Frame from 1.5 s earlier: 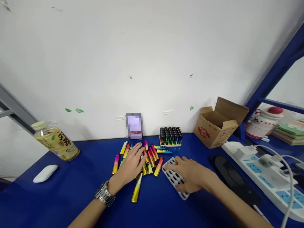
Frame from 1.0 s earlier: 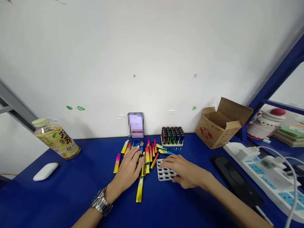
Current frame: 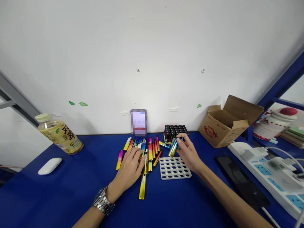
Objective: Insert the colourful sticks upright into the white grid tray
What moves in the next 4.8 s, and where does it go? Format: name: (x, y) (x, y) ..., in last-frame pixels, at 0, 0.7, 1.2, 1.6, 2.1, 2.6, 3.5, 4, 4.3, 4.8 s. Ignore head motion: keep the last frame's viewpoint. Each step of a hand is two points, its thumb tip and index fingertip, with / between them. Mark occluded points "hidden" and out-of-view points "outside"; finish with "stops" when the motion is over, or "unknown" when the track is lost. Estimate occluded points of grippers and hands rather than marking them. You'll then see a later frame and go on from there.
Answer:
blue-yellow lighter: (173, 148) (177, 149) (171, 151) (167, 153) (166, 158) stops
yellow-silver lighter: (164, 145) (164, 145) (164, 145) (164, 145) (166, 145) (186, 146) (177, 149) (174, 156) (170, 159) (168, 163)
red-orange lighter: (157, 158) (157, 158) (157, 158) (157, 158) (157, 158) (157, 158) (157, 158) (162, 164) (161, 166) (157, 165)
left hand: (144, 157)/(145, 153) (144, 157)/(145, 153) (144, 158)/(145, 153) (145, 158)/(144, 158) (146, 161)/(143, 165) (152, 166)/(153, 161) (154, 170)/(160, 158) (156, 173)/(155, 174) (153, 172)/(157, 171) (152, 166)/(155, 167)
right hand: (177, 139)/(177, 139) (172, 150)/(177, 156) (174, 143)/(166, 148) (163, 152)/(165, 152) (168, 153)/(167, 147) (180, 145)/(179, 147) (179, 142)/(171, 147) (167, 159)/(174, 157) (163, 164)/(174, 161) (172, 157)/(177, 164)

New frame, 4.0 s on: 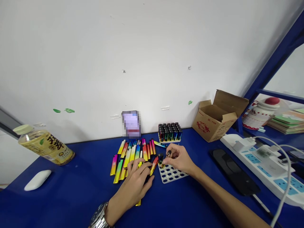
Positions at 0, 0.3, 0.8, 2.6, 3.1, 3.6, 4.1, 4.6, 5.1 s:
white grid tray: (173, 170) (173, 170) (173, 170) (174, 169) (170, 169) (167, 161) stops
yellow-silver lighter: (169, 155) (165, 158) (162, 163) (156, 157) stops
red-orange lighter: (154, 166) (153, 168) (148, 167) (171, 162) (161, 164) (157, 160) stops
yellow-silver lighter: (138, 203) (138, 203) (138, 203) (139, 200) (148, 180) (135, 165) (132, 170) (136, 171) (164, 161)
left hand: (151, 174)/(150, 175) (148, 174)/(152, 172) (146, 168)/(150, 169) (143, 169)/(136, 185) (149, 176)/(149, 184) (137, 160)/(137, 173) (139, 164)/(130, 177) (144, 165)/(137, 177) (146, 170)/(146, 161)
right hand: (161, 160)/(168, 156) (158, 165)/(168, 160) (165, 156)/(171, 163) (169, 158)/(177, 166) (162, 163)/(165, 170) (159, 161)/(157, 157) (159, 161)/(159, 160) (159, 163)/(160, 157) (168, 161)/(166, 161)

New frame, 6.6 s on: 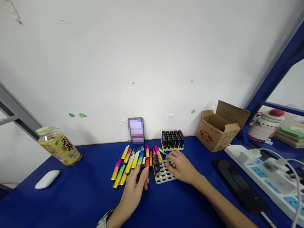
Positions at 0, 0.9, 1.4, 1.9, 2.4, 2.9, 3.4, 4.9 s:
blue-yellow lighter: (141, 172) (139, 174) (139, 175) (139, 174) (144, 170) (151, 176) (153, 177) (154, 178)
blue-yellow lighter: (163, 152) (165, 151) (175, 158) (174, 158) (180, 157) (167, 157) (161, 163) (161, 163)
pink-yellow lighter: hidden (159, 157) (159, 157) (159, 157) (159, 157) (159, 157) (159, 157) (172, 153)
left hand: (148, 167)/(148, 177) (146, 167)/(141, 174) (147, 168)/(145, 173) (145, 167)/(142, 173) (145, 170)/(147, 167) (150, 178)/(153, 174) (148, 177)/(155, 178) (142, 167)/(139, 170)
right hand: (167, 164)/(166, 163) (167, 153)/(168, 152) (173, 146)/(172, 149) (173, 147)/(169, 153) (179, 148)/(180, 160) (165, 155)/(163, 156) (160, 160)/(159, 164) (170, 154)/(170, 154)

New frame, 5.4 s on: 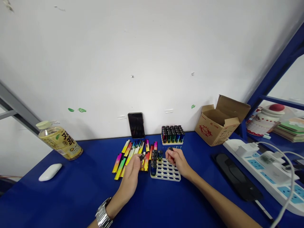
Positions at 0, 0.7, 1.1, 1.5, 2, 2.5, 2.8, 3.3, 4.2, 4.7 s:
blue-yellow lighter: (141, 158) (137, 167) (137, 167) (136, 159) (161, 160) (161, 159) (159, 158) stops
pink-yellow lighter: (171, 152) (172, 156) (174, 155) (173, 153) (176, 144) (170, 159) (163, 161) (159, 163) stops
yellow-silver lighter: hidden hidden hidden hidden hidden hidden hidden hidden (142, 147) (138, 157)
pink-yellow lighter: (155, 146) (155, 146) (155, 146) (155, 146) (155, 146) (155, 146) (155, 146) (155, 146) (160, 148) (167, 149)
left hand: (137, 156)/(142, 160) (141, 163)/(138, 170) (143, 161)/(139, 170) (141, 157)/(142, 158) (166, 158)/(164, 159) (166, 154)/(162, 157) (162, 151)/(161, 155) (137, 124)/(135, 126) (141, 150)/(140, 155) (145, 152)/(136, 161)
right hand: (168, 150)/(169, 159) (169, 147)/(171, 163) (172, 148)/(175, 163) (173, 144)/(171, 158) (177, 141)/(173, 145) (172, 150)/(169, 155) (163, 159)/(162, 164) (155, 169)/(165, 172) (158, 149)/(158, 150) (168, 152)/(165, 150)

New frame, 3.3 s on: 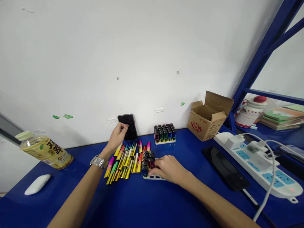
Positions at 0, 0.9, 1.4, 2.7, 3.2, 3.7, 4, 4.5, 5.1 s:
yellow-silver lighter: hidden (134, 149) (130, 159) (133, 156) (145, 167) (147, 166) (151, 167) stops
pink-yellow lighter: (148, 146) (153, 149) (159, 149) (168, 148) (168, 150) (167, 148) (163, 151) (154, 169) (151, 173)
left hand: (128, 126)/(126, 128) (133, 152)/(132, 157) (136, 154)/(128, 164) (135, 156)/(137, 154) (145, 168)/(148, 166) (149, 167)/(151, 158) (147, 167)/(151, 161) (145, 166)/(151, 161) (137, 161)/(134, 161)
right hand: (147, 170)/(157, 172) (150, 150)/(151, 151) (161, 152)/(157, 150) (168, 138)/(167, 153) (167, 138)/(165, 152) (166, 139)/(162, 148) (162, 146)/(159, 150) (154, 166)/(155, 171) (150, 187)/(167, 177)

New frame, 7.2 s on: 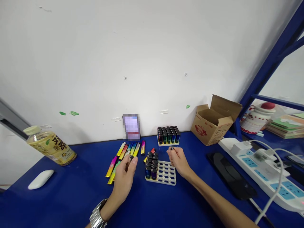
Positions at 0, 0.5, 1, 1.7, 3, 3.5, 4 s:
red-orange lighter: (172, 151) (171, 152) (166, 162) (163, 159) (162, 163) stops
right hand: (167, 150)/(174, 157) (164, 150)/(172, 160) (164, 150)/(166, 162) (161, 154)/(162, 154) (165, 158)/(164, 162) (165, 157)/(168, 162) (163, 162)/(159, 156)

